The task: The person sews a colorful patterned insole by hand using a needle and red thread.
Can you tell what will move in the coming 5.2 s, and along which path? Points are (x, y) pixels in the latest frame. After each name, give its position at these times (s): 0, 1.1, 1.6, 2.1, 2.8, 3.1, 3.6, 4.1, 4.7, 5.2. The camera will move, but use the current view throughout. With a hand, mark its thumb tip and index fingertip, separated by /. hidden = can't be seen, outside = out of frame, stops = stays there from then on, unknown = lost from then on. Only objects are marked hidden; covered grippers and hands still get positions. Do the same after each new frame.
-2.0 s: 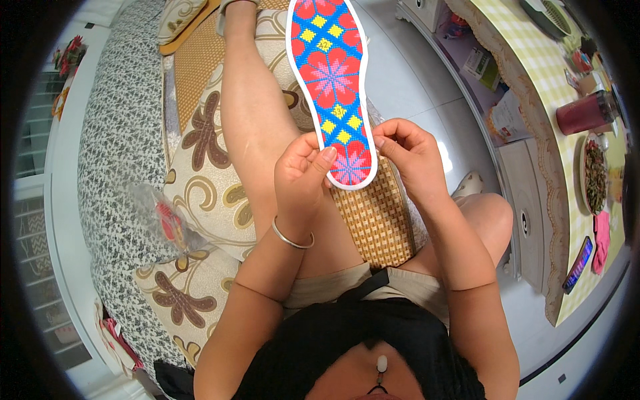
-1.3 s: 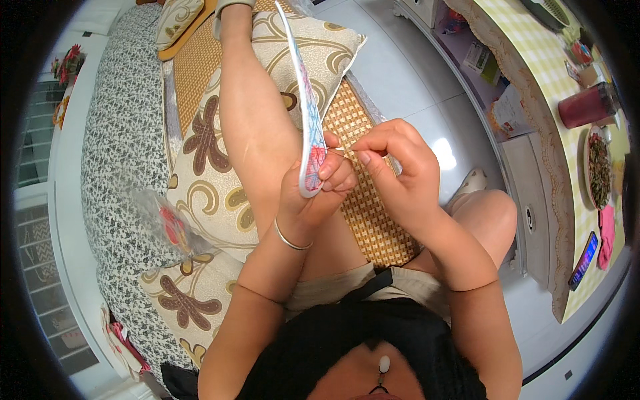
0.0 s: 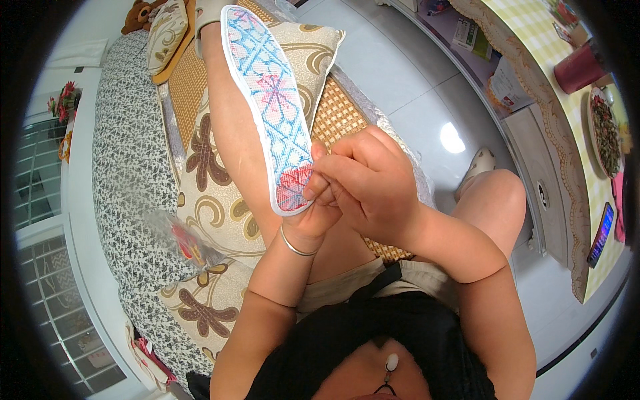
colorful patterned insole: (274, 94) (324, 87) (305, 88) (271, 86) (297, 84) (298, 84) (303, 83) (303, 85) (324, 87) (290, 100)
needle with red thread: (311, 168) hidden (346, 127) (497, 82) (331, 154) (331, 155) (334, 155) (334, 157) (332, 158) hidden
left hand: (304, 150)/(315, 150) (319, 160)/(317, 144) (322, 156)/(314, 141) (298, 155)/(286, 142) (319, 161)/(307, 146) (320, 162)/(308, 148) (323, 164)/(311, 148) (323, 164)/(310, 149) (328, 166)/(320, 157) (313, 162)/(306, 147)
right hand: (330, 167)/(321, 168) (339, 145)/(329, 136) (357, 129)/(356, 116) (548, 86)/(545, 76) (347, 160)/(344, 153) (346, 159)/(343, 152) (350, 162)/(346, 153) (349, 163)/(345, 154) (346, 166)/(352, 167) (374, 122)/(374, 118)

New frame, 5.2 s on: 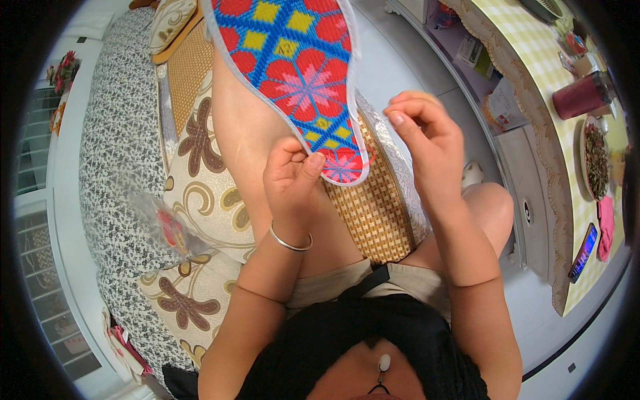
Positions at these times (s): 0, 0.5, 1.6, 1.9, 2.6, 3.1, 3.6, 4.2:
colorful patterned insole: (307, 90) (347, 108) (275, 84) (275, 85) (272, 86) (243, 89) (276, 80) (276, 84)
needle with red thread: hidden hidden (320, 155) (320, 156) (317, 156) (329, 148) (341, 139) (329, 156)
left hand: (322, 155)/(316, 139) (338, 162)/(335, 149) (305, 137)/(317, 141) (305, 138)/(316, 140) (306, 145)/(317, 141) (290, 154)/(269, 127) (278, 146)/(308, 129) (301, 140)/(317, 134)
right hand: (387, 123)/(387, 119) (387, 112)/(377, 112) (338, 161)/(336, 147) (337, 163)/(333, 148) (331, 165)/(328, 150) (321, 159)/(312, 151) (341, 150)/(337, 139) (347, 161)/(347, 158)

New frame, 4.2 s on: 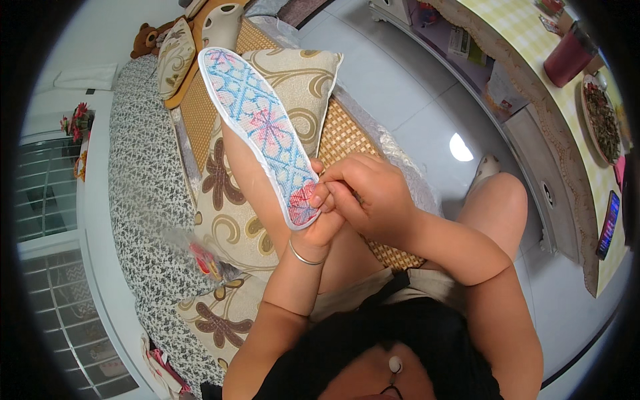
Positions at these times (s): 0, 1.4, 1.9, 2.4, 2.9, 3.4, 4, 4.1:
colorful patterned insole: (268, 125) (321, 111) (304, 113) (278, 111) (304, 109) (306, 114) stops
needle with red thread: (319, 181) hidden (336, 159) (521, 79) (342, 166) (336, 170) stops
left hand: (300, 169)/(312, 163) (323, 179)/(321, 166) (324, 178)/(316, 164) (308, 169)/(296, 159) (329, 178)/(317, 165) stops
right hand: (336, 183)/(334, 180) (340, 165)/(329, 160) (352, 159)/(348, 154) (561, 78)/(553, 67) (354, 168)/(350, 162) (351, 174)/(348, 170) unknown

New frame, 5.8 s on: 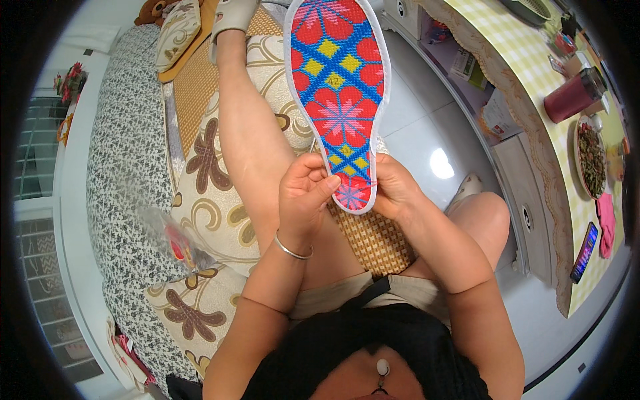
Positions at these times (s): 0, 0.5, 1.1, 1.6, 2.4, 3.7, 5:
colorful patterned insole: (341, 117) (321, 117) (275, 113) (274, 116) (283, 114) (295, 100) (321, 106)
needle with red thread: hidden (364, 139) (383, 134) (321, 178) (324, 180) (462, 112) (334, 165)
left hand: (335, 177)/(330, 159) (330, 177)/(323, 160) (298, 163)/(316, 156) (300, 161)/(318, 162) (302, 161)/(324, 161) (310, 170)/(299, 154) (328, 177)/(318, 158)
right hand: (353, 157)/(340, 157) (378, 129)/(370, 130) (399, 135)/(397, 126) (338, 183)/(335, 178) (342, 180)/(337, 178) (507, 110)/(502, 107) (344, 181)/(348, 179)

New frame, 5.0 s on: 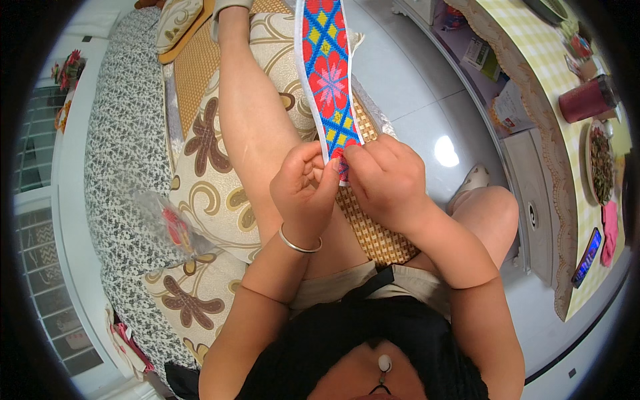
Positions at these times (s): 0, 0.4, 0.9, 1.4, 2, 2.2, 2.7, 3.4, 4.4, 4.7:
colorful patterned insole: (331, 85) (347, 85) (329, 82) (355, 99) (231, 101) (256, 95) (266, 91) (291, 89) (323, 77) (337, 73)
needle with red thread: (343, 149) hidden hidden hidden (492, 101) (446, 98) (329, 161) (338, 161) (369, 148) (542, 115)
left hand: (336, 161)/(326, 140) (343, 161)/(334, 141) (335, 156)/(328, 134) (342, 163)/(337, 141) (275, 145)/(291, 122) (290, 146)/(312, 130) (289, 141)/(317, 137) (310, 150)/(331, 137) (325, 152)/(316, 133) (327, 151)/(316, 132)
right hand: (354, 166)/(358, 165) (361, 160)/(367, 161) (361, 140)/(352, 144) (359, 145)/(348, 144) (512, 87)/(514, 87) (459, 96)/(456, 90) (345, 167)/(346, 165) (350, 166)/(350, 163) (394, 142)/(391, 131) (571, 113)/(568, 98)

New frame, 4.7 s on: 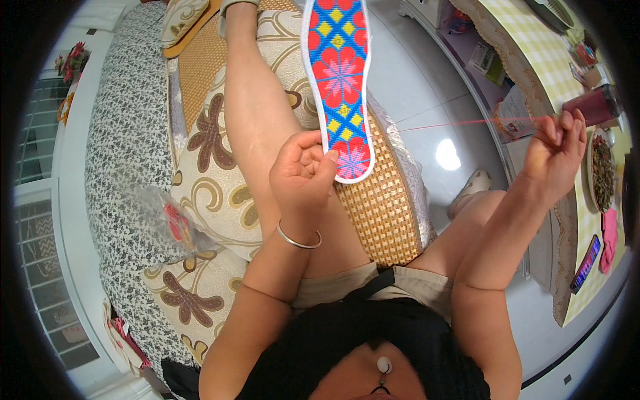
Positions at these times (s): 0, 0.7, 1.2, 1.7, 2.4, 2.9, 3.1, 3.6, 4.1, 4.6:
colorful patterned insole: (340, 76) (330, 80) (338, 82) (348, 85) (355, 108) (239, 101) (268, 93) (276, 92) (279, 92) (327, 91)
needle with red thread: (542, 119) (346, 150) (348, 151) hidden hidden (496, 107) (452, 89) (333, 157) (334, 160) (340, 158)
left hand: (329, 154)/(318, 134) (332, 158)/(322, 138) (338, 161)/(328, 141) (343, 163)/(337, 144) (337, 165)/(332, 143) (282, 145)/(306, 126) (294, 148)/(324, 136) (297, 145)/(325, 137) (302, 146)/(327, 138) (327, 161)/(335, 142)
right hand: (570, 117)/(568, 102) (361, 160)/(363, 155) (360, 165)/(366, 167) (360, 162)/(369, 166) (360, 141)/(352, 139) (519, 93)/(518, 86) (467, 94)/(464, 87) (350, 162)/(347, 160) (346, 168)/(352, 167) (352, 159)/(349, 154)

